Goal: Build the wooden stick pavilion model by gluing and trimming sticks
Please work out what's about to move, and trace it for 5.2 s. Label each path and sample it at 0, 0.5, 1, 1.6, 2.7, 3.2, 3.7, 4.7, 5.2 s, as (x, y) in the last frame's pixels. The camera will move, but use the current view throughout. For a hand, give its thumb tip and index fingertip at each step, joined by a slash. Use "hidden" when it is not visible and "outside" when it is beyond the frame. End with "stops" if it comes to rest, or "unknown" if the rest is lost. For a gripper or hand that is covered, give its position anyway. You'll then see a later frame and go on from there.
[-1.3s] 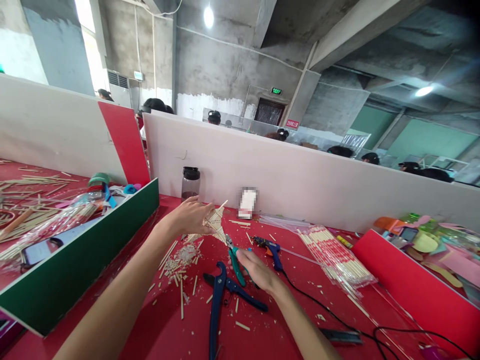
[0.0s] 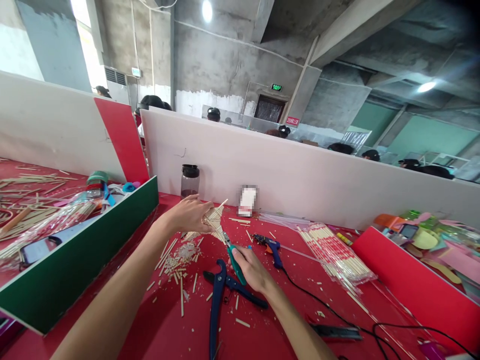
left hand: (215, 231)/(214, 208) (215, 230)/(214, 206) (215, 232)/(216, 209) (215, 233)/(218, 210) (212, 236)/(218, 212) (212, 237)/(217, 213) (213, 237)/(218, 215) (215, 242)/(221, 217) (214, 241)/(219, 217)
right hand: (233, 248)/(231, 263) (234, 245)/(230, 260) (232, 248)/(229, 264) (233, 245)/(226, 255) (229, 247)/(219, 240) (230, 248)/(221, 245) (230, 249)/(221, 242) (231, 255)/(223, 249) (231, 255)/(225, 244)

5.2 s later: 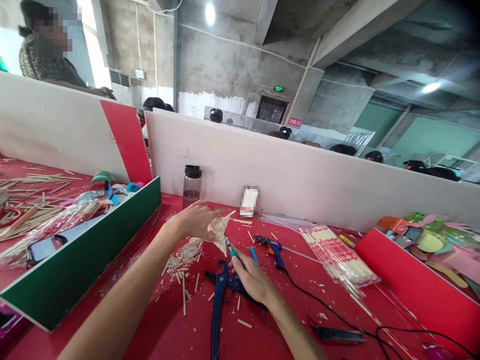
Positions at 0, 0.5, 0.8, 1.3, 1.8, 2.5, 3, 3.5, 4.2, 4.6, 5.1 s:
right hand: (234, 256)/(228, 244) (232, 256)/(226, 243) (233, 255)/(226, 244) (234, 254)/(227, 244) (237, 270)/(224, 252) (237, 270)/(225, 249) (235, 266)/(226, 247) (237, 267)/(226, 252) (237, 268)/(225, 248) (235, 269)/(225, 251) (237, 272)/(226, 251)

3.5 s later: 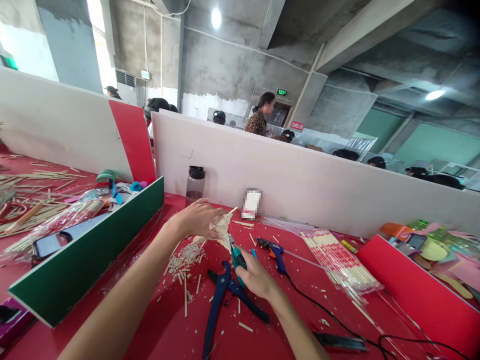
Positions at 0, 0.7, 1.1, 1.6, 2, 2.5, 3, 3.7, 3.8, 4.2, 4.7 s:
left hand: (219, 239)/(225, 214) (219, 241)/(227, 216) (218, 242)/(226, 216) (219, 242)/(228, 217) (218, 243)/(226, 219) (219, 243)/(226, 220) (221, 244)/(226, 221) (219, 242)/(227, 218) (219, 242)/(228, 218) (222, 242)/(228, 218) (231, 232)/(233, 217)
right hand: (238, 269)/(227, 254) (239, 270)/(227, 250) (237, 271)/(227, 253) (238, 274)/(228, 253) (238, 274)/(228, 256) (239, 276)/(228, 254) (239, 280)/(228, 250) (239, 275)/(229, 251) (240, 276)/(229, 252) (244, 279)/(230, 256) (250, 270)/(235, 254)

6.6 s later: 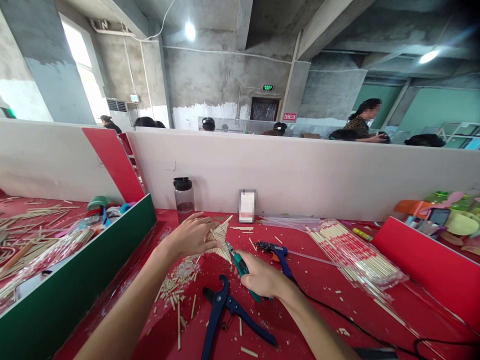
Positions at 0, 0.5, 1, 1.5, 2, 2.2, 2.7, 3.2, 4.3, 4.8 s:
right hand: (245, 279)/(226, 255) (237, 272)/(231, 263) (234, 268)/(229, 258) (232, 273)/(227, 261) (236, 282)/(228, 272) (241, 282)/(230, 272) (243, 285)/(228, 265) (240, 289)/(228, 272) (241, 280)/(230, 272) (243, 275)/(230, 262)

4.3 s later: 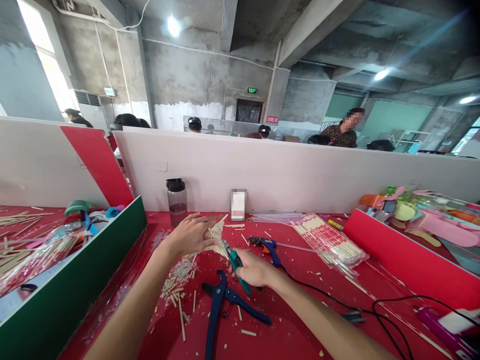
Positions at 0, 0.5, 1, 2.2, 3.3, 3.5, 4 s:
green-handled cutting pliers: (235, 262) (235, 257) (236, 261) (236, 258) (244, 259) (243, 257) (244, 287)
right hand: (238, 272)/(227, 266) (239, 268)/(227, 257) (241, 270)/(230, 266) (243, 269)/(230, 262) (239, 257)/(234, 257) (239, 261)/(237, 254) (231, 259)/(230, 254)

